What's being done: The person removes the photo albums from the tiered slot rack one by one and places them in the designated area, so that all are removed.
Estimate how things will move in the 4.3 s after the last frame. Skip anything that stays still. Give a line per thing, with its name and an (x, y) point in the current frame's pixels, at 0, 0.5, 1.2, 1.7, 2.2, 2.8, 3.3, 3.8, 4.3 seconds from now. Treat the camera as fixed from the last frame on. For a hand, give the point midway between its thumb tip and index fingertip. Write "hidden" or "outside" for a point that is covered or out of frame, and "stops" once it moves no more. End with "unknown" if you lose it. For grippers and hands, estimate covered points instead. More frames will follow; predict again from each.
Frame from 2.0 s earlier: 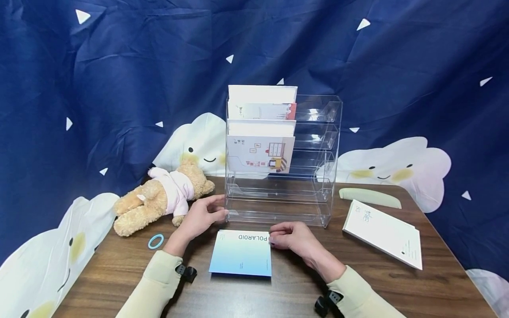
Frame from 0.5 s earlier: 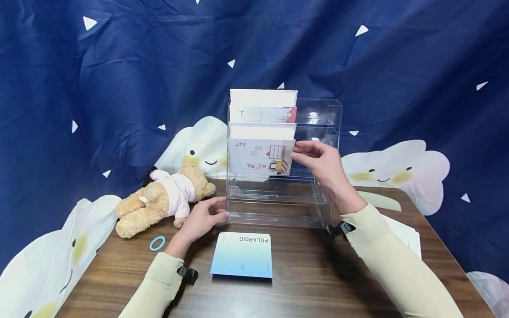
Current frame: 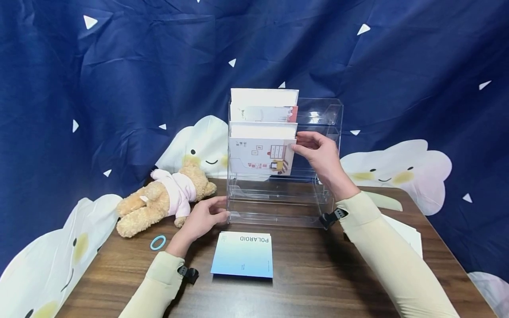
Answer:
white photo album with yellow room illustration: (262, 154) (262, 154) (262, 155) (264, 148) (265, 147) (271, 145) (282, 148) (291, 163) (302, 184)
right hand: (300, 140) (297, 140) (296, 141) (299, 137) (300, 134) (308, 133) (318, 137) (329, 152) (342, 177)

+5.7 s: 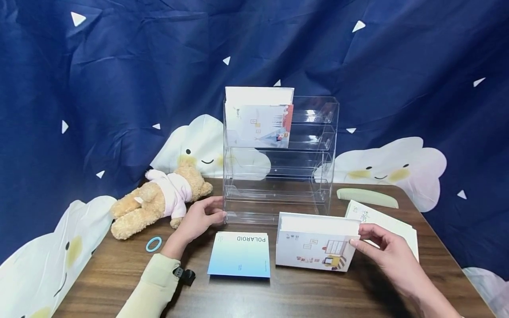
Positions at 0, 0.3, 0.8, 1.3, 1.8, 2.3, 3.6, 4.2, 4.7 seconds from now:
white photo album with yellow room illustration: (316, 246) (315, 259) (316, 268) (317, 268) (315, 266) (314, 266) (310, 263) stops
right hand: (358, 236) (357, 246) (360, 257) (358, 254) (356, 247) (355, 244) (347, 240) (343, 240) (341, 240)

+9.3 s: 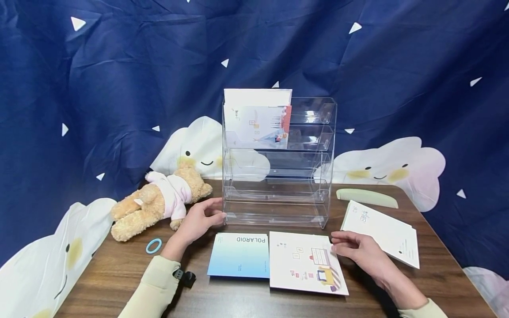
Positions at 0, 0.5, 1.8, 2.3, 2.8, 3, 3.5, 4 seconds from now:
right hand: (337, 240) (333, 226) (302, 158) (294, 131) (295, 109) (294, 107) stops

